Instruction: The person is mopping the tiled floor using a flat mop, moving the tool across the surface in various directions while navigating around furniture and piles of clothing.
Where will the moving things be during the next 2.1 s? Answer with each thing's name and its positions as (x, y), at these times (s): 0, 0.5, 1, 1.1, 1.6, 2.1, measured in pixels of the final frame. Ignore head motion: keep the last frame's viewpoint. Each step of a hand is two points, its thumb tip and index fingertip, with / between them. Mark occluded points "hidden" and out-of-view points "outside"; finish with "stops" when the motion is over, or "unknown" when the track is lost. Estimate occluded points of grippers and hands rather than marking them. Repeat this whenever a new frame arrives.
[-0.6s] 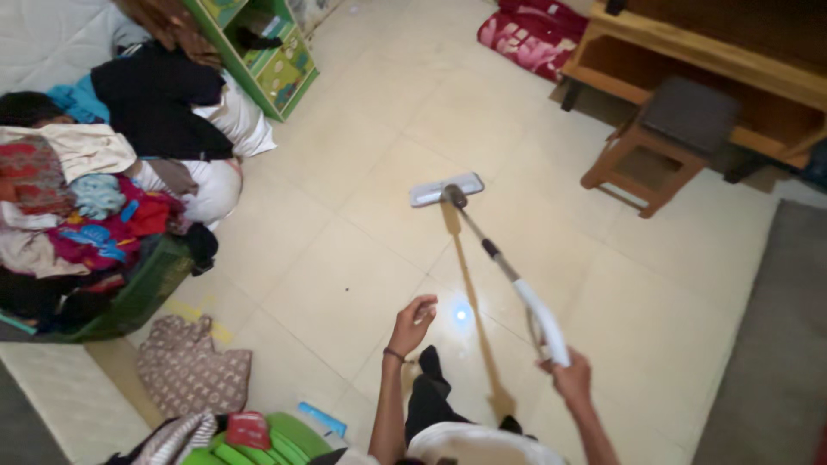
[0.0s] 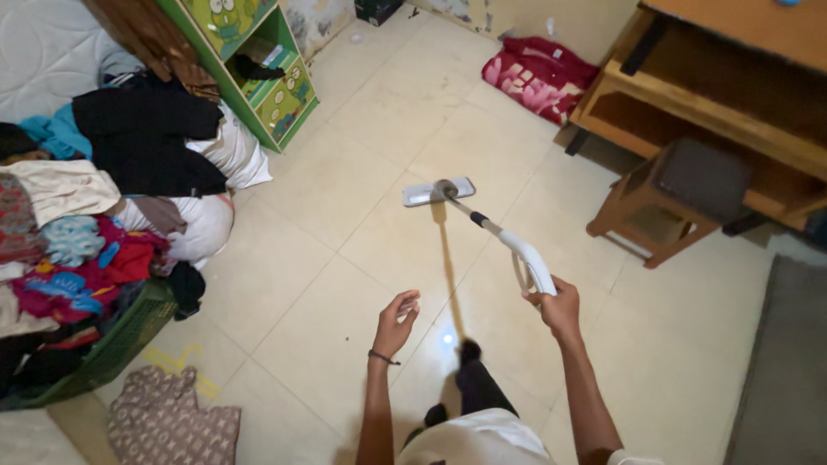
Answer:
flat mop with white handle: (481, 221) (467, 91) (430, 50) (425, 46) (436, 55) (464, 131)
left hand: (417, 307)/(416, 293) (448, 191)/(447, 183) (430, 117)/(430, 108) (419, 140)/(418, 135) (405, 154)/(400, 145) (471, 279)/(459, 273)
right hand: (527, 295)/(534, 284) (506, 148)/(511, 140) (459, 105)/(466, 99) (452, 100)/(457, 97) (454, 99)/(459, 94) (490, 183)/(489, 182)

